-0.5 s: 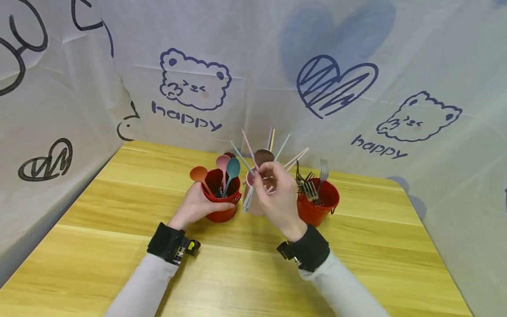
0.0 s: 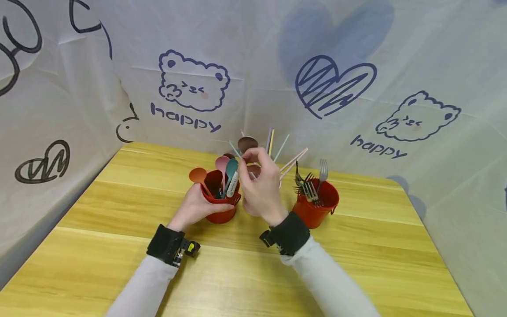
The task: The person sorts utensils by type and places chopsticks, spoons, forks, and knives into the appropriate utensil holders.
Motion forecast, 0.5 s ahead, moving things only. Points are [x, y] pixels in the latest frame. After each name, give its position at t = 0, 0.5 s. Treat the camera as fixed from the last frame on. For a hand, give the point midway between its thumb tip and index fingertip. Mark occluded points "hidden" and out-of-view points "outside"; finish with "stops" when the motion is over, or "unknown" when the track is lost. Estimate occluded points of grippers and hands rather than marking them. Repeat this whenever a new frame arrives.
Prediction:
metal spoon with white patterned handle: [239, 167] [221, 178]

